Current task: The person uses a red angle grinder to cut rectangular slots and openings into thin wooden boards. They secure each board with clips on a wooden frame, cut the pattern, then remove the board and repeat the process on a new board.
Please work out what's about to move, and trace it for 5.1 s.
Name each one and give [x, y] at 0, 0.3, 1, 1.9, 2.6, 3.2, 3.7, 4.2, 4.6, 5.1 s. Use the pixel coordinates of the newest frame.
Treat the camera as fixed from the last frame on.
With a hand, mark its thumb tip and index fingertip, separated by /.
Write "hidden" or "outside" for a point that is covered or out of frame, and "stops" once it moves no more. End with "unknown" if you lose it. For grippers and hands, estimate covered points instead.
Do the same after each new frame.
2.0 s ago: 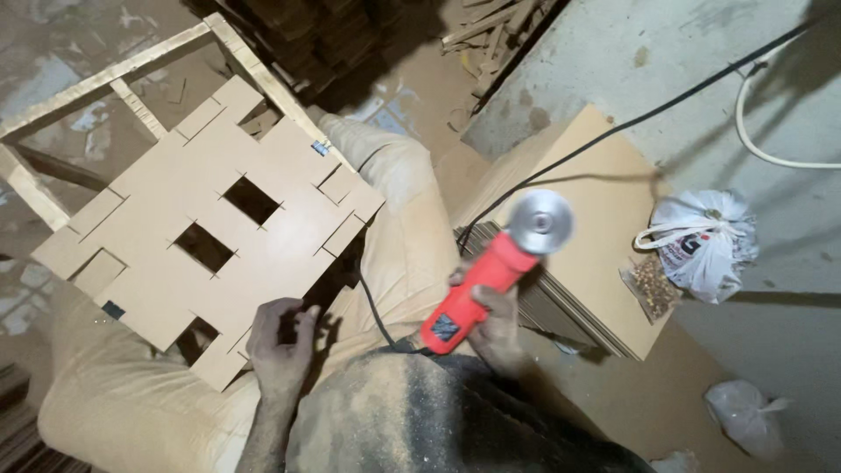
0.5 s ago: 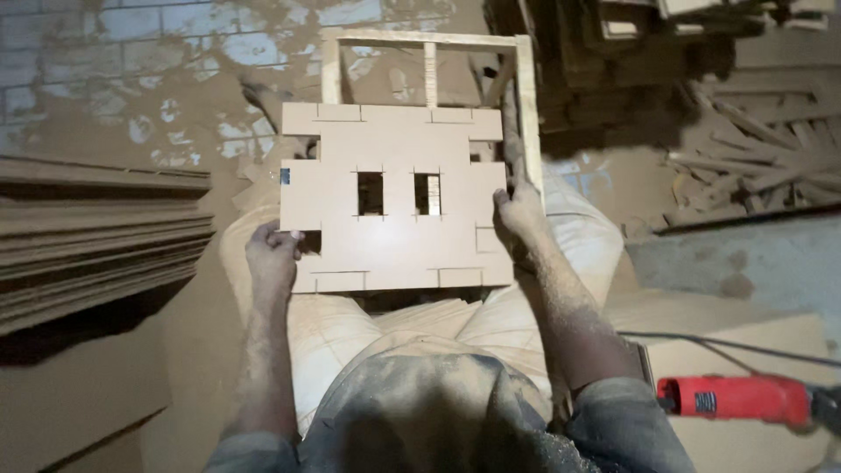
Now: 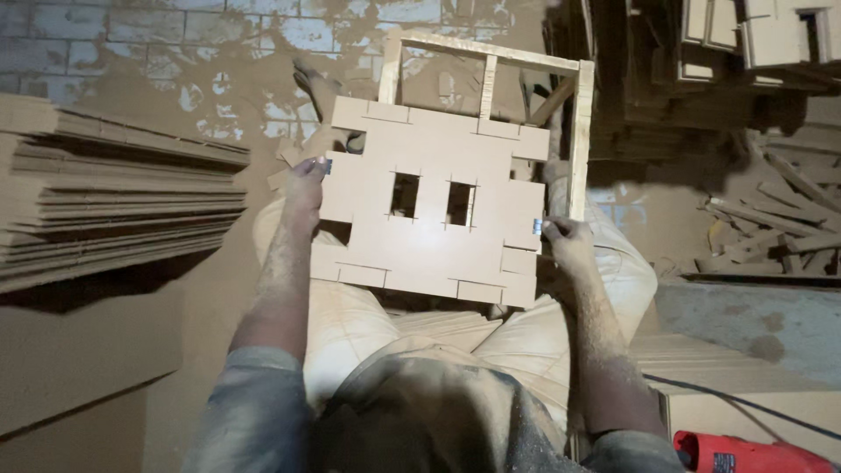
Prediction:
wooden board with two rectangular windows: [431, 204] [431, 204] [430, 200] outside outside hidden hidden hidden hidden hidden
wooden board with edge slits: hidden hidden hidden hidden hidden outside outside outside outside [213, 446]
blue and black binder clip: [537, 227] [558, 236] hidden hidden hidden hidden hidden hidden hidden hidden
dark binder clip: [326, 167] [283, 193] hidden hidden hidden hidden hidden hidden hidden hidden
left hand: [327, 148]/[336, 150] [296, 173]/[297, 171] [414, 265]/[408, 273] [437, 304]/[438, 288] [351, 274]/[350, 270] [27, 441]/outside outside outside outside [172, 441]/[173, 440]
right hand: [545, 221]/[545, 218] [568, 225]/[567, 220] [543, 207]/[537, 216] outside [602, 226]/[589, 230] [516, 202]/[514, 200] [505, 200]/[504, 198] [502, 206]/[502, 203] [521, 219]/[520, 217] [532, 233]/[533, 233]

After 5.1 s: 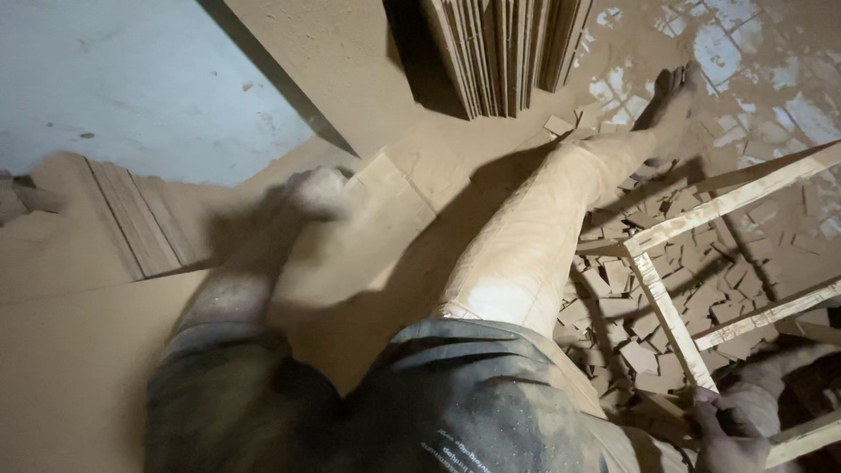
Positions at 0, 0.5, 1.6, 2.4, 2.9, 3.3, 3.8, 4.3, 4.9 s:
wooden board with edge slits: [344, 236] [377, 238] [783, 327] [795, 304] [717, 288] [725, 292] [719, 283] [734, 289] [733, 287]
left hand: [334, 204]/[332, 203] [389, 214]/[386, 209] [700, 185]/[717, 179] [676, 204]/[679, 149] [671, 215]/[700, 177] [602, 249]/[614, 211] [565, 239]/[568, 225] [573, 248]/[595, 204] [626, 379]/[620, 373]
right hand: [700, 397]/[699, 397] [673, 393]/[675, 387] outside [785, 430]/[829, 458] [744, 394]/[784, 400] [687, 424]/[728, 439] [665, 446]/[705, 441] [696, 450]/[737, 463] [634, 382]/[626, 365]

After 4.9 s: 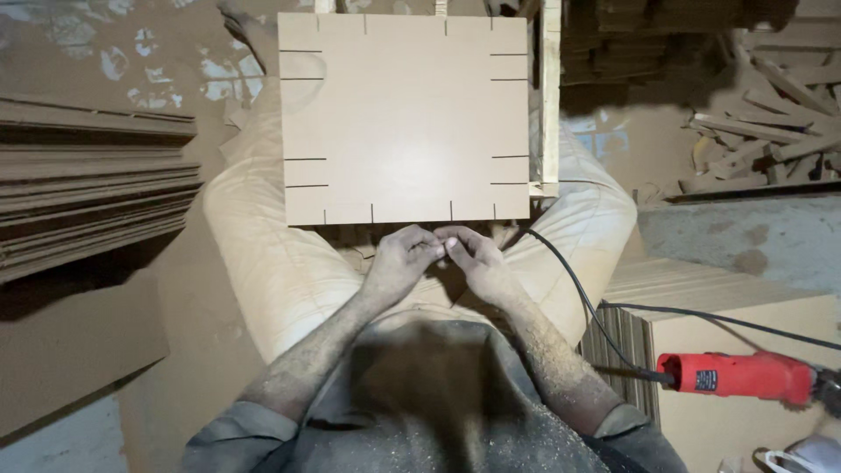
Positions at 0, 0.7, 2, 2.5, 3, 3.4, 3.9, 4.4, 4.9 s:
wooden board with edge slits: [405, 118] [403, 121] [405, 119] [411, 119] [411, 119] [412, 119] [412, 119] [404, 124] [404, 140]
blue and black binder clip: [442, 246] [534, 124] [526, 126] [527, 126] [527, 126] [527, 126] [527, 126] [498, 184] [468, 244]
dark binder clip: hidden hidden hidden [422, 197] [369, 148] [286, 102] [294, 101] [293, 102] [366, 3]
left hand: [441, 249]/[439, 247] [425, 227]/[413, 163] [426, 231]/[417, 167] [429, 194]/[425, 180] [364, 146]/[364, 144] [267, 77]/[270, 88] [285, 83]/[282, 99] [434, 244]/[398, 223] [353, 163]/[310, 144]
right hand: [449, 241]/[439, 234] [546, 106]/[539, 127] [536, 117]/[544, 107] [424, 208]/[422, 196] [412, 206]/[430, 156] [418, 220]/[427, 172] [421, 217]/[428, 173] [437, 86]/outside [502, 148]/[534, 129]

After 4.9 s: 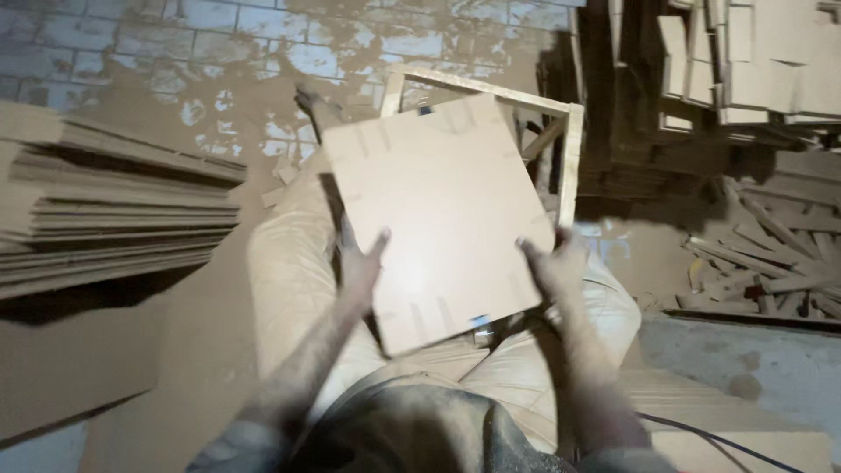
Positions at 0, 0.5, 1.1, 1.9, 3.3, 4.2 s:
red angle grinder: outside outside outside outside [584, 220] [575, 194]
wooden board with edge slits: [436, 221] [456, 209] [461, 210] [465, 222] [455, 204] [454, 202]
blue and black binder clip: [481, 323] [441, 311] stops
dark binder clip: [426, 110] [492, 114] stops
left hand: [388, 232]/[352, 209] [389, 222]/[372, 192] [394, 288]/[369, 254] [491, 379]/[497, 358] [470, 324]/[495, 253] [460, 325]/[483, 255]
right hand: [521, 241]/[550, 230] [508, 273]/[543, 256] [689, 469]/outside outside/[625, 445] [537, 226]/[549, 209] [539, 209]/[548, 194]

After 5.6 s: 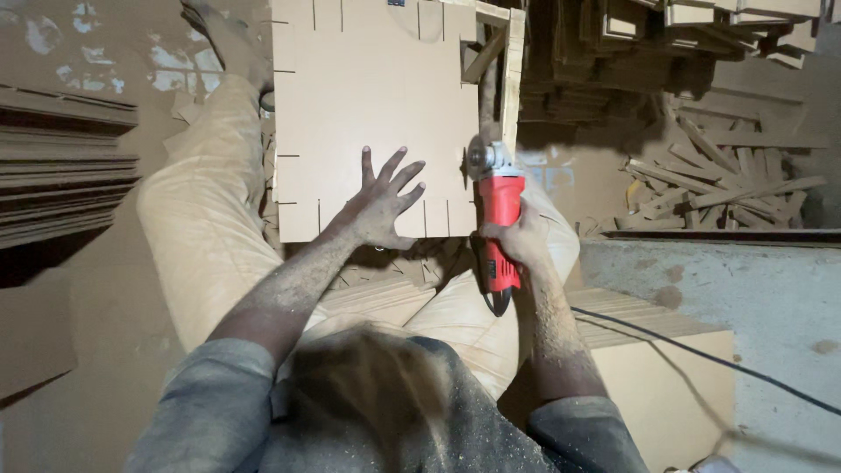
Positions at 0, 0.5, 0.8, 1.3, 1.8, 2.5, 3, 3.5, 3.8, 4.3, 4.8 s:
red angle grinder: [498, 210] [496, 211] [493, 212] [497, 234] [524, 225] [469, 204] [368, 121] [367, 116] [363, 120] [374, 148] [405, 250]
wooden board with edge slits: [376, 116] [376, 116] [376, 117] [377, 117] [383, 119] [404, 162] [408, 154] [406, 154] [407, 153] stops
blue and black binder clip: [380, 260] [380, 260] [380, 260] [380, 260] [388, 240] [437, 273] [446, 265] [446, 265] [446, 265] hidden hidden
dark binder clip: [396, 3] [396, 3] [395, 3] [395, 2] [395, 2] [392, 40] stops
left hand: [407, 247]/[417, 186] [410, 247]/[419, 187] [410, 248]/[418, 187] [411, 248]/[420, 186] [299, 233]/[293, 211] [357, 276]/[350, 247] [366, 279]/[354, 244] [370, 279]/[359, 245] [371, 279]/[360, 244] [369, 276]/[358, 240] [373, 269]/[372, 265]
right hand: [485, 229]/[499, 204] [477, 232]/[492, 207] [475, 231]/[488, 209] [482, 250]/[494, 224] [502, 242]/[516, 215] [454, 230]/[469, 198] [352, 143]/[355, 123] [347, 143]/[358, 126] [343, 140]/[344, 123] [358, 166]/[354, 141] [391, 272]/[395, 241]

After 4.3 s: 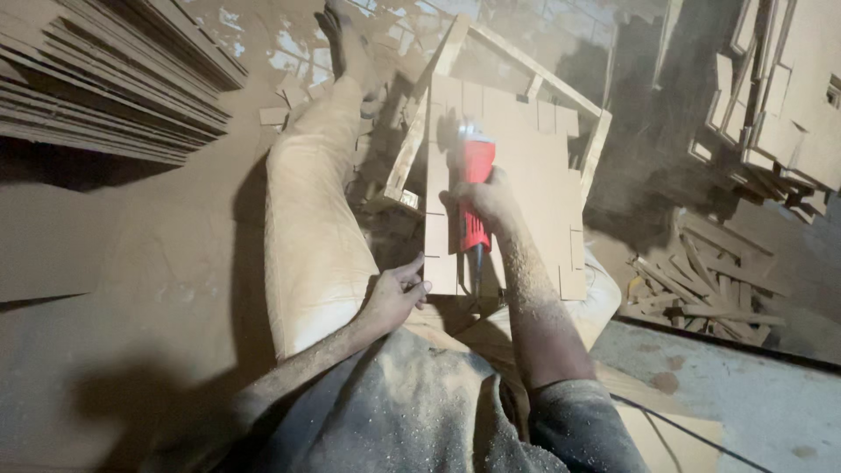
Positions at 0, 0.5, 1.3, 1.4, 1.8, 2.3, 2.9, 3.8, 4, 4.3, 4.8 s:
red angle grinder: [476, 179] [477, 272] [475, 268] [475, 269] [478, 291] [521, 237] [503, 206] [532, 214] [528, 213] [533, 216] [533, 227]
wooden board with edge slits: [505, 192] [505, 189] [504, 189] [504, 189] [503, 190] [483, 198] stops
left hand: [429, 286]/[424, 252] [429, 282]/[427, 278] [431, 278]/[427, 272] [431, 278]/[426, 270] [431, 275]/[431, 268] [399, 281]/[405, 270] [397, 280]/[402, 271] [389, 283]/[388, 245] stops
right hand: [458, 188]/[458, 167] [461, 287]/[468, 262] [450, 282]/[462, 263] [453, 284]/[456, 263] [462, 308]/[469, 280] [505, 253]/[511, 235] [484, 217]/[491, 197] [514, 228]/[524, 208] [511, 227]/[523, 211] [512, 228]/[522, 210] [514, 239]/[528, 215]

